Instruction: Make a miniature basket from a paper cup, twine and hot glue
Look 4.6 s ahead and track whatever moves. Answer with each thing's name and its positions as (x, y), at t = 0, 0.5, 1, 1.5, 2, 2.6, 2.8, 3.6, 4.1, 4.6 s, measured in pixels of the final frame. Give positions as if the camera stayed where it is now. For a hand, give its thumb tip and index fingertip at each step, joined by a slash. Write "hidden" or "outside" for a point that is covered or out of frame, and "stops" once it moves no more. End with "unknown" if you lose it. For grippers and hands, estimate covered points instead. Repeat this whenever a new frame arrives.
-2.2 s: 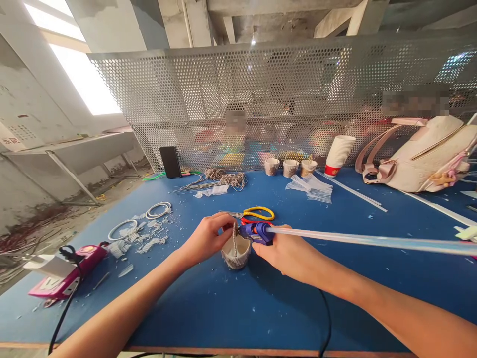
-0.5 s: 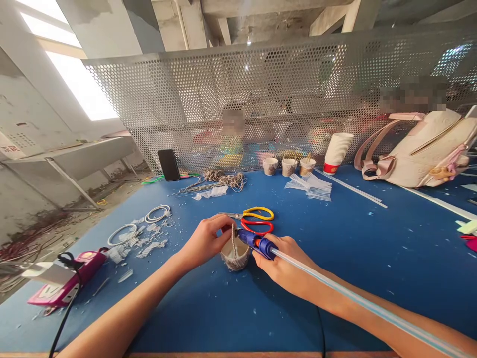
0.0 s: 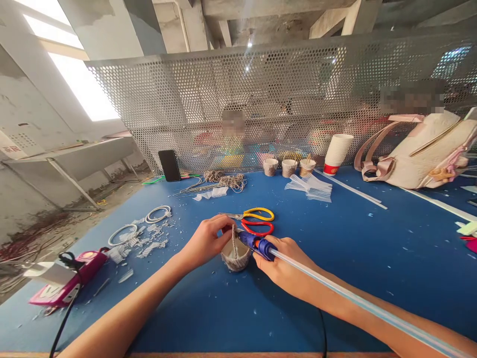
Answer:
blue hot glue gun: (259, 246) (291, 237) (296, 220) (297, 218) (296, 204) (298, 208) stops
paper cup basket with twine handle: (236, 254) (236, 252) (232, 248) (231, 249) (232, 249) (233, 247) (233, 248) (234, 246) (240, 247) (240, 241)
left hand: (231, 228)/(236, 233) (230, 229)/(234, 234) (221, 231)/(226, 234) (219, 231)/(225, 234) (218, 232)/(224, 235) (221, 232)/(226, 233) (220, 233)/(224, 235) (217, 234)/(224, 225) (235, 265)/(239, 234) (231, 261)/(230, 234)
right hand: (258, 252)/(260, 261) (277, 244)/(285, 267) (286, 224)/(289, 230) (295, 222)/(298, 222) (290, 211)/(294, 209) (274, 244)/(278, 247) (244, 239)/(245, 238) (237, 260)/(238, 225) (253, 262)/(242, 222) (259, 239)/(251, 220)

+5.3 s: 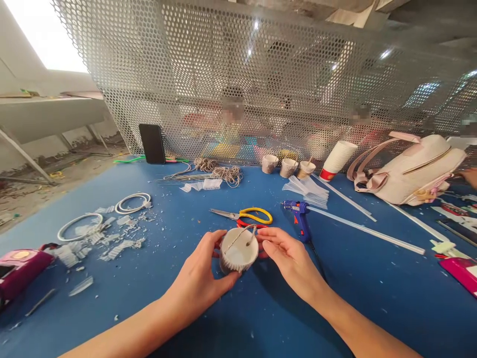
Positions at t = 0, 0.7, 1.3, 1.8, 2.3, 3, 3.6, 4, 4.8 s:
blue hot glue gun: (298, 213) (298, 213) (298, 213) (298, 213) (297, 211) (291, 274) (279, 270) stops
paper cup basket with twine handle: (239, 251) (240, 262) (243, 267) (243, 267) (243, 267) (245, 271) stops
left hand: (235, 267)/(231, 237) (246, 290)/(235, 240) (229, 256)/(231, 247) (230, 243)/(230, 241) (238, 245)/(237, 243) (242, 240)/(246, 239) (242, 240)/(246, 244) stops
right hand: (261, 239)/(254, 235) (254, 248)/(251, 239) (272, 241)/(266, 234) (302, 226)/(304, 222) (291, 218)/(294, 220) (285, 280)/(293, 291) (275, 277)/(283, 286) (275, 278)/(286, 288) (274, 279)/(287, 289)

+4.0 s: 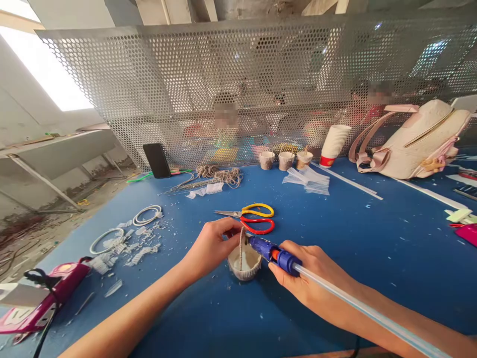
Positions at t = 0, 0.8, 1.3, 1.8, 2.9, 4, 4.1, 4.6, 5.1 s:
blue hot glue gun: (277, 256) (274, 256) (272, 255) (286, 248) (276, 244) (303, 214) (306, 214) (305, 214) (302, 215)
paper cup basket with twine handle: (244, 261) (244, 261) (244, 260) (245, 260) (245, 257) (234, 230) (231, 229) (206, 214) (192, 207)
left hand: (243, 233)/(247, 236) (240, 233)/(246, 237) (239, 234)/(246, 237) (239, 234)/(246, 235) (238, 241)/(243, 239) (246, 248)/(227, 218) (245, 246)/(224, 217) (224, 221)/(209, 208) (204, 220)/(191, 203)
right hand: (275, 263)/(285, 270) (275, 264)/(286, 271) (274, 263)/(283, 271) (280, 255)/(282, 266) (278, 257)/(282, 265) (290, 214)/(292, 232) (291, 215)/(293, 233) (291, 213)/(294, 231) (289, 217)/(293, 232)

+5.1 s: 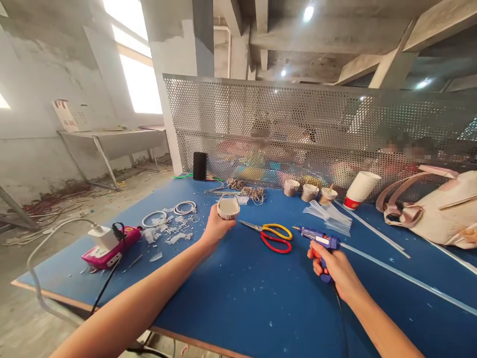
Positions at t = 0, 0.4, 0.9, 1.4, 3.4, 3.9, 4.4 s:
blue hot glue gun: (322, 244) (315, 241) (303, 253) (307, 256) (305, 252) stops
paper cup basket with twine handle: (228, 209) (236, 210) (246, 224) (246, 222) hidden hidden (279, 181)
left hand: (234, 222)/(226, 205) (241, 220)/(230, 200) (248, 232)/(241, 209) (249, 234)/(243, 213) unknown
right hand: (310, 240)/(310, 257) (310, 250)/(312, 244) (310, 262)/(307, 253) (308, 262)/(314, 258) (337, 236)/(333, 239) stops

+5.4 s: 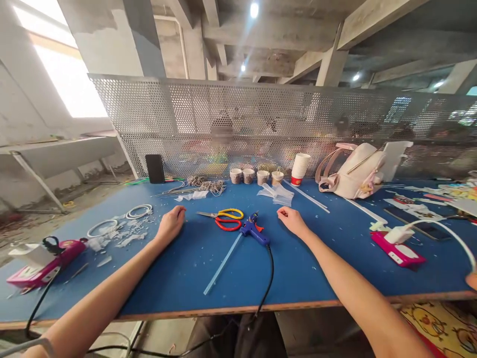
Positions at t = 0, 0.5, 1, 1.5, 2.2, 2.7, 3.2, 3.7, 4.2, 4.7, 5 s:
blue hot glue gun: (252, 229) (252, 229) (252, 229) (252, 229) (294, 202) (313, 200) (308, 205) (304, 211) stops
red and yellow scissors: (224, 218) (224, 218) (224, 218) (224, 218) (224, 218) (224, 218) (224, 218) (224, 218) (242, 208) (252, 206) (252, 206)

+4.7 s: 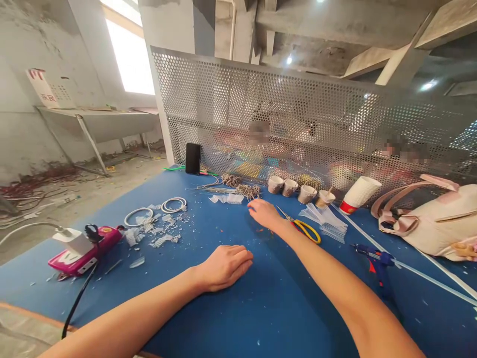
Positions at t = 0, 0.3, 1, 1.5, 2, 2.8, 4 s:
translucent white ribbon piece: (227, 199) (227, 199) (257, 189) (330, 194) (262, 217) (209, 191) (179, 210)
left hand: (250, 263)/(251, 265) (243, 254)/(245, 256) (241, 251)/(244, 252) (241, 246)/(245, 247) (266, 255)/(262, 227) (218, 191)/(221, 183) (186, 211)/(188, 203)
right hand: (248, 211)/(249, 206) (225, 201)/(226, 197) (260, 172)/(260, 172) (331, 170)/(330, 171) (272, 200)/(274, 196) (244, 227)/(260, 214) (230, 209)/(231, 204)

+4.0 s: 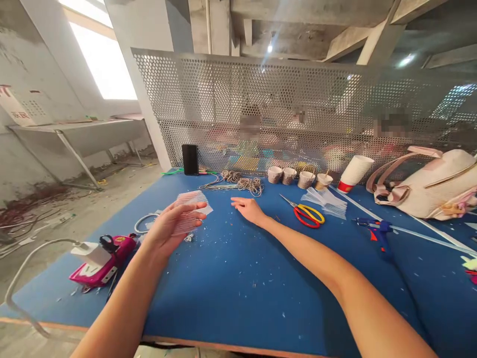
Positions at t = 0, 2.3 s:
translucent white ribbon piece: (191, 209) (264, 211)
left hand: (198, 209)/(198, 201) (259, 211)/(257, 194)
right hand: (235, 204)/(235, 199) (215, 248)/(213, 237)

